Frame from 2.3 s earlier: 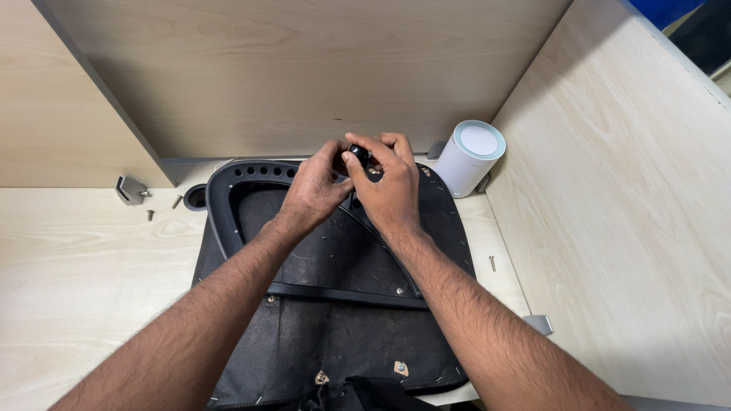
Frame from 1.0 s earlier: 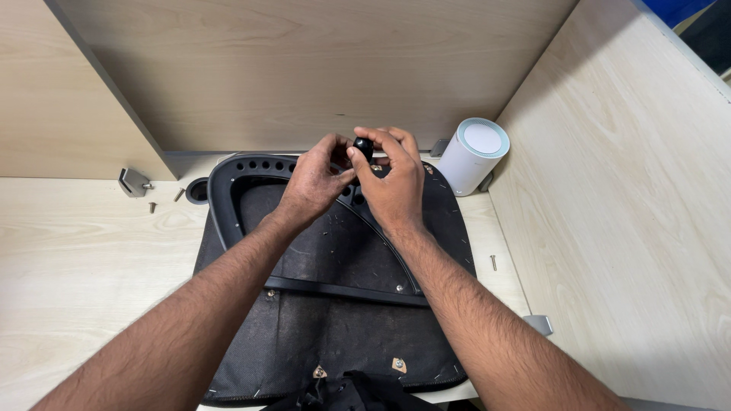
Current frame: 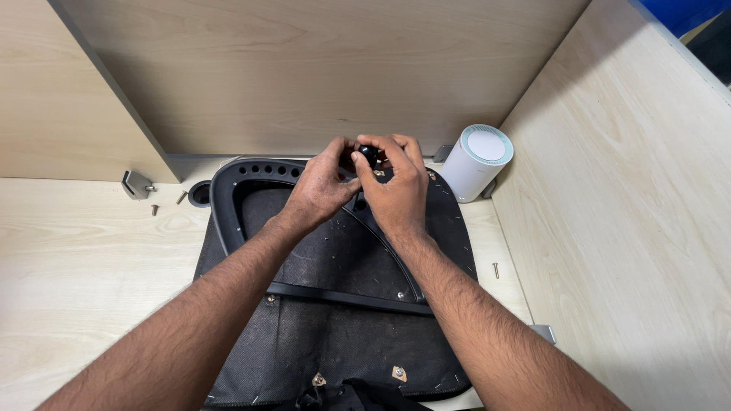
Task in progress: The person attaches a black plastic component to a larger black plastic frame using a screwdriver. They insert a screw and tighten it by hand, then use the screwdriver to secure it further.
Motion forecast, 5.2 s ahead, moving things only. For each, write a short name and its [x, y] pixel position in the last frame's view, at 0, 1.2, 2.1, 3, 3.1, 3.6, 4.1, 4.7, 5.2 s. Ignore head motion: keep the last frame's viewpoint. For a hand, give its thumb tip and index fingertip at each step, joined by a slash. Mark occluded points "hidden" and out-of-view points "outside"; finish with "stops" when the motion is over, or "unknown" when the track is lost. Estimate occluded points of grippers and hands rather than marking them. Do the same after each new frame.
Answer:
black-handled screwdriver: [365, 158] [365, 160] [364, 157] [365, 151] [368, 151] [364, 152] [360, 155] [375, 164] [433, 202]
black plastic armrest frame with holes: [289, 176] [289, 176] [289, 176] [289, 176] [289, 176] [289, 176] [289, 176] [301, 183] [312, 189]
left hand: [364, 169]/[358, 148] [365, 173]/[356, 156] [362, 173]/[355, 155] [363, 172]/[359, 147] [363, 168]/[358, 147] [361, 171]/[357, 150] [358, 173]/[350, 157] [333, 211]/[332, 210] [344, 213]/[348, 218]
right hand: [360, 161]/[364, 144] [357, 163]/[360, 143] [358, 161]/[363, 142] [359, 163]/[364, 134] [364, 159]/[368, 131] [364, 158]/[357, 133] [351, 164]/[358, 139] [379, 150]/[386, 127] [450, 153]/[440, 141]

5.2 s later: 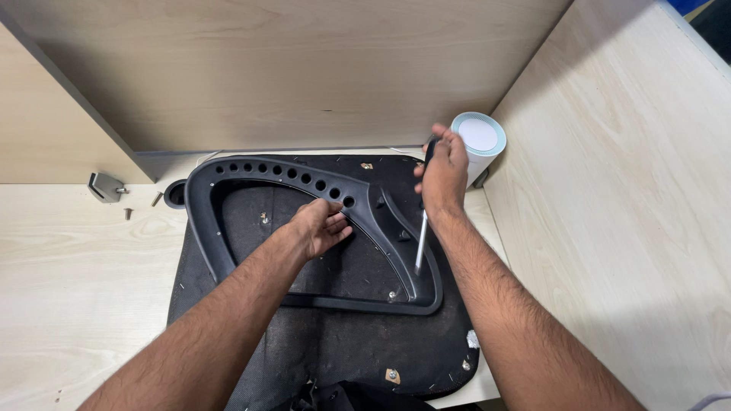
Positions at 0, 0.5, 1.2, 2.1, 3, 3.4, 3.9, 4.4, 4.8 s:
black-handled screwdriver: [427, 194] [404, 200] [404, 201] [398, 250] [395, 246] [394, 242] [390, 235] [389, 200] [392, 193]
left hand: [335, 205]/[339, 210] [338, 208]/[344, 211] [335, 211]/[348, 215] [332, 222]/[340, 230] [329, 227]/[337, 232] [327, 227]/[337, 234] [333, 228]/[340, 231] [331, 223]/[339, 225] [331, 223]/[341, 220]
right hand: [445, 143]/[434, 130] [377, 207]/[397, 219] [383, 216]/[395, 218] [341, 232]/[347, 217] [341, 231]/[349, 227] [340, 231]/[347, 227] [341, 231]/[348, 226] [364, 224]/[387, 222] [376, 216]/[389, 219]

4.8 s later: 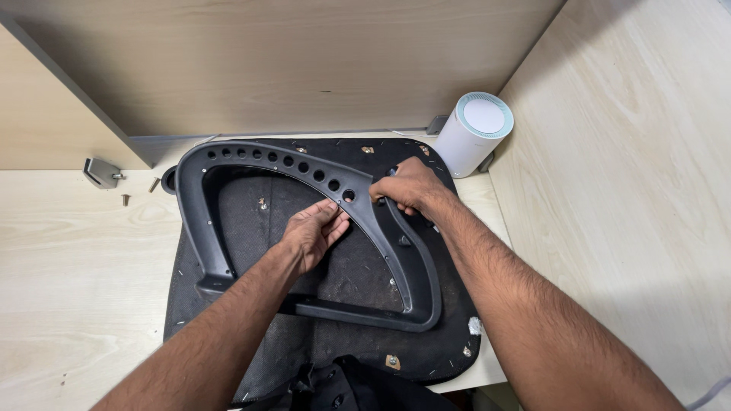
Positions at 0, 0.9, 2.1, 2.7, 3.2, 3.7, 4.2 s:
black-handled screwdriver: [394, 175] [392, 177] [388, 148] [353, 159] [355, 173] [355, 169] [349, 171]
left hand: [331, 206]/[341, 203] [333, 206]/[342, 208] [340, 215]/[342, 219] stops
right hand: [377, 199]/[391, 201] [377, 200]/[392, 202] [362, 135]/[372, 112] [325, 140]/[331, 138] [335, 172]/[351, 142] [340, 170]/[355, 133] [333, 178]/[347, 139]

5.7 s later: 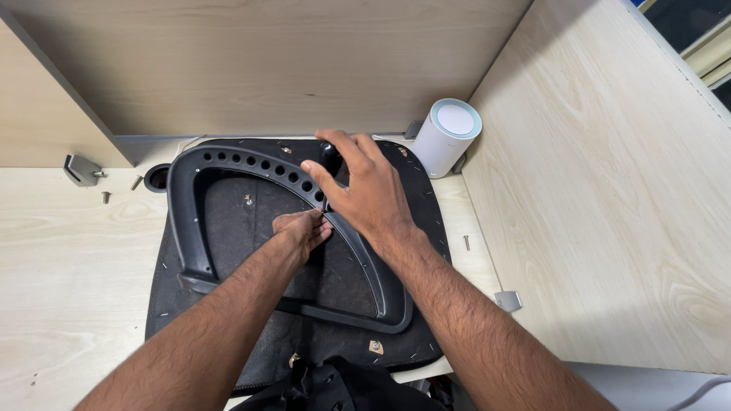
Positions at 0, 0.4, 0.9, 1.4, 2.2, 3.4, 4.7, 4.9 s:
black-handled screwdriver: [329, 167] [329, 195] hidden hidden hidden [334, 203] [340, 204] [342, 202]
right hand: [312, 168]/[322, 137] [332, 186]/[333, 176] [334, 197]/[343, 190] [328, 200]/[338, 190] [329, 199]/[339, 189] [334, 197]/[351, 201] [350, 202]/[353, 193] [351, 206]/[351, 192]

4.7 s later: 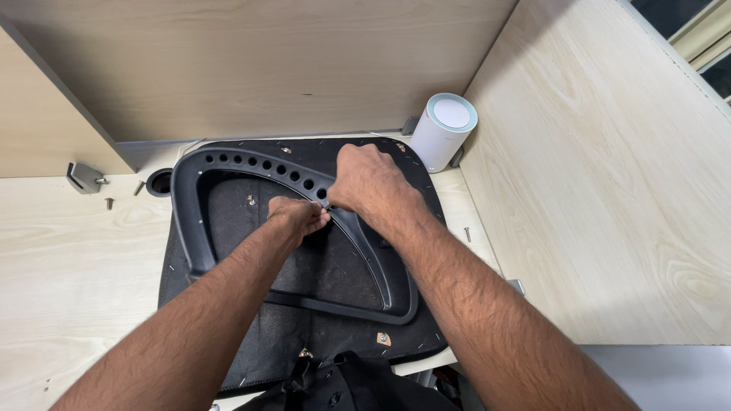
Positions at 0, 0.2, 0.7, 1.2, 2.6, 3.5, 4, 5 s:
right hand: [346, 197]/[349, 188] [347, 201]/[347, 187] [356, 200]/[351, 191] [349, 191]/[360, 203] [343, 191]/[354, 195] [332, 189]/[350, 196] [331, 193]/[354, 199] [328, 196]/[353, 199]

